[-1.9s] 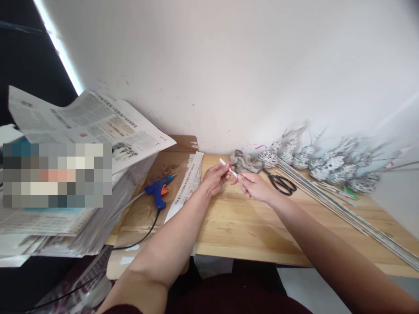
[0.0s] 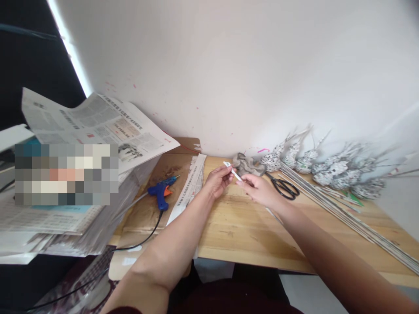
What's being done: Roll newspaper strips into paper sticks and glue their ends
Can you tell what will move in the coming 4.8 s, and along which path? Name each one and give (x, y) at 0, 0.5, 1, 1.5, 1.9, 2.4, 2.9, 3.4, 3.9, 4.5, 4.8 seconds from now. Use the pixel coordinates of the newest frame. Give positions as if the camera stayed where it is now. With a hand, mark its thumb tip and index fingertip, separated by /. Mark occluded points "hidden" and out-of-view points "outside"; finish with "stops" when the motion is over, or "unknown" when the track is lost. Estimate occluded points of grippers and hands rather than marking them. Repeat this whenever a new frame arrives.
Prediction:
left hand: (232, 168)/(233, 166) (235, 171)/(234, 168) (236, 172)/(235, 169) (233, 168)/(230, 165) (230, 167)/(225, 157) (237, 171)/(231, 159) (237, 170)/(237, 179) (235, 170)/(229, 159) (241, 182)/(238, 177) (238, 174)/(236, 174) (236, 173)/(235, 172)
right hand: (239, 181)/(239, 186) (240, 181)/(243, 187) (240, 177)/(239, 183) (243, 177)/(242, 181) (244, 177)/(243, 181) (245, 177)/(244, 181) (247, 177)/(246, 181) (245, 178)/(244, 181) (244, 179)/(244, 183) (240, 180)/(239, 182) (243, 180)/(241, 184)

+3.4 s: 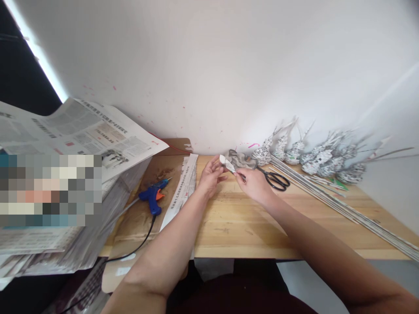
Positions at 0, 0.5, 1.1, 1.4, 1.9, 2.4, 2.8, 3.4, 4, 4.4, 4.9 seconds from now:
left hand: (226, 168)/(220, 156) (233, 178)/(230, 174) (229, 171)/(227, 171) (227, 170)/(226, 169) (225, 169)/(225, 169) (224, 167)/(223, 167) (223, 166)/(222, 166) stops

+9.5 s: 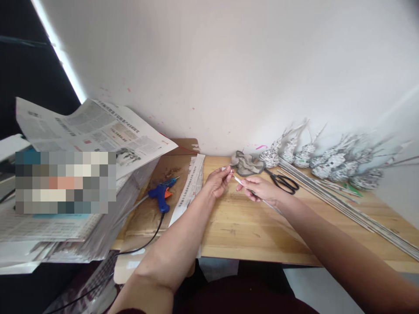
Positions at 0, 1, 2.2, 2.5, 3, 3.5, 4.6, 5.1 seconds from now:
rolled newspaper stick: (240, 182) (240, 177) (256, 191) (263, 202) (252, 184) (284, 252) (242, 308) outside
left hand: (230, 168)/(229, 168) (231, 168)/(232, 166) (236, 172)/(235, 168) (239, 173)/(240, 169) (244, 175)/(244, 173) (250, 197)/(251, 197) (203, 252)/(199, 242) (174, 264)/(175, 257)
right hand: (240, 180)/(238, 189) (242, 180)/(240, 186) (243, 176)/(239, 185) (244, 179)/(240, 188) (253, 187)/(251, 194) (228, 216)/(226, 213) (204, 246)/(205, 247) (177, 261)/(176, 261)

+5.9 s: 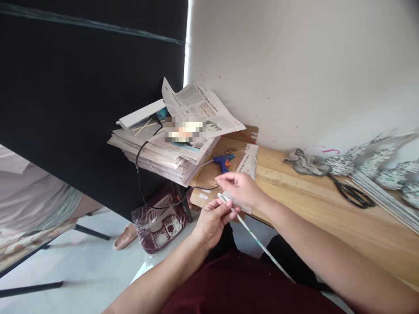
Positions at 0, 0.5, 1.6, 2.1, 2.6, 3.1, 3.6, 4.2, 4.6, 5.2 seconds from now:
rolled newspaper stick: (256, 238) (252, 241) (253, 268) (252, 273) (251, 284) (250, 291) (249, 293) (247, 293) (246, 292) (242, 292)
blue hot glue gun: (223, 160) (231, 155) (248, 187) (245, 185) (251, 207) (250, 212) (246, 209) (245, 213) (243, 210) (244, 218)
left hand: (230, 202)/(228, 205) (225, 207)/(220, 208) (209, 216)/(208, 210) (205, 222)/(203, 215) (202, 223)/(200, 217) (203, 227)/(200, 219) (202, 228)/(201, 220) (200, 229)/(199, 221) stops
right hand: (221, 180)/(217, 180) (229, 161)/(235, 154) (261, 190)/(238, 195) (250, 217)/(245, 207) (259, 237)/(247, 235) (255, 248)/(242, 230) (247, 246)/(239, 228) (246, 252)/(237, 231) (241, 247)/(232, 228) (244, 256)/(234, 236)

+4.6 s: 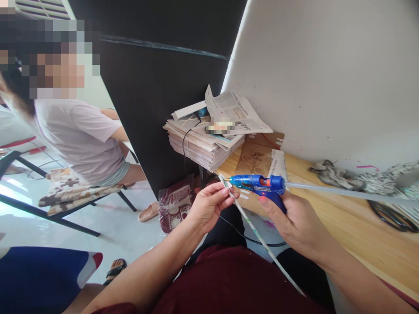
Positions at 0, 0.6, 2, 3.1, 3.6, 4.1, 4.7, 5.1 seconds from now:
rolled newspaper stick: (260, 237) (257, 237) (258, 238) (258, 238) (257, 237) (255, 234) (255, 225) (254, 218)
blue hot glue gun: (264, 185) (264, 190) (263, 189) (262, 186) (262, 186) (259, 187) (259, 178) (258, 177)
right hand: (262, 202)/(255, 193) (263, 207)/(256, 198) (263, 207)/(258, 202) (262, 203)/(256, 202) (262, 201)/(256, 202) (261, 200)/(252, 196) (261, 190)/(258, 193) (259, 187)/(259, 193)

